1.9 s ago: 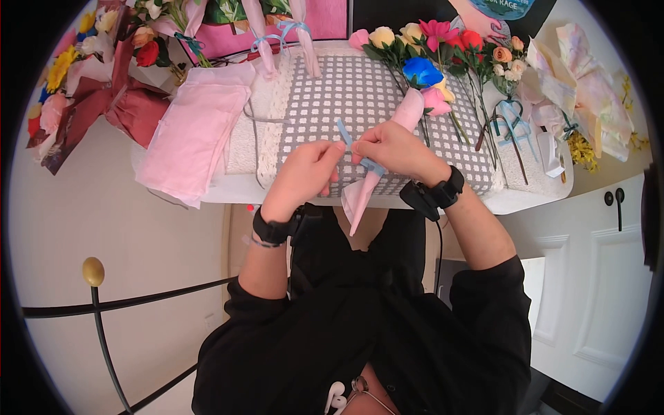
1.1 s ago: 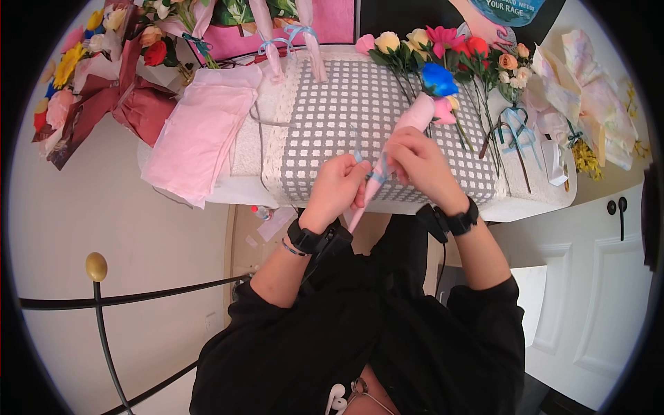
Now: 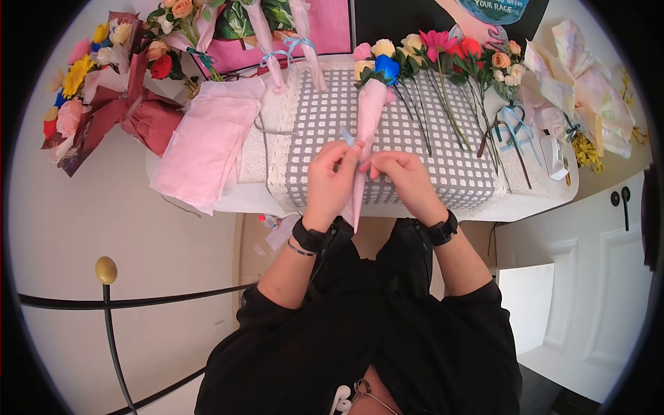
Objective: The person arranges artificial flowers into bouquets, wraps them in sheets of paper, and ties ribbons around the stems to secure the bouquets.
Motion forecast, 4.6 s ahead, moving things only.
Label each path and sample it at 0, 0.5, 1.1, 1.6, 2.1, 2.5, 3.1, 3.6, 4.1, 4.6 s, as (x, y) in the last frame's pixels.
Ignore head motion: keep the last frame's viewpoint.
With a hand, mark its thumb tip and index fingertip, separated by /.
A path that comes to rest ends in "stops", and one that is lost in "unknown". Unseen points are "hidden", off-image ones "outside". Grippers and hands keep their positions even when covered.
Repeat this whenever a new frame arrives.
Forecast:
pink-wrapped bouquet of blue, yellow and pink roses: (366, 129) (370, 131) (380, 131) (360, 129) stops
light blue ribbon: (360, 164) (376, 144) (379, 138) (364, 177) (370, 166) (375, 157) (373, 170) (367, 172) (355, 177) (359, 166)
left hand: (355, 150)/(359, 149) (374, 153)/(376, 155) (384, 146)/(394, 157) (362, 155)/(365, 165) (368, 170)/(369, 169) (370, 167)/(366, 173) (366, 163)/(371, 149) (364, 162)/(369, 145) (348, 143)/(336, 142) (355, 185)/(359, 181)
right hand: (377, 162)/(369, 176) (375, 166)/(372, 177) (387, 167)/(384, 186) (390, 173)/(393, 190) (385, 162)/(386, 177) (378, 159)/(371, 153) (373, 179)/(374, 167) (363, 177)/(368, 174) (368, 171)/(361, 176) (368, 170)/(363, 176)

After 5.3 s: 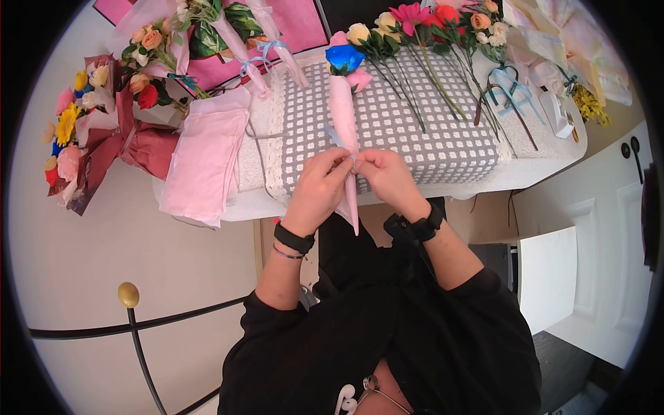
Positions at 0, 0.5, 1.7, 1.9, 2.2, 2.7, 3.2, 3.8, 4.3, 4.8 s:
pink-wrapped bouquet of blue, yellow and pink roses: (344, 123) (347, 122) (354, 124) (353, 120) (342, 108) (344, 56) (347, 66) (348, 55) (322, 43) (311, 47)
light blue ribbon: (352, 157) (352, 170) (350, 171) (351, 172) (346, 168) (348, 155) (348, 169) (348, 154) (328, 128) (332, 116)
left hand: (344, 173)/(351, 160) (337, 177)/(342, 169) (321, 193)/(322, 191) (348, 194)/(358, 198) (351, 200)/(341, 190) (365, 201)/(343, 149) (369, 168)/(368, 161) (354, 174)/(352, 152) (336, 149)/(321, 127) (339, 144)/(333, 127)
right hand: (357, 163)/(353, 167) (370, 165)/(366, 172) (392, 139)/(406, 151) (351, 121)/(382, 129) (335, 114)/(357, 116) (329, 107)/(314, 77) (316, 115)/(315, 96) (327, 65)/(312, 71) (295, 102)/(298, 87) (308, 102)/(315, 95)

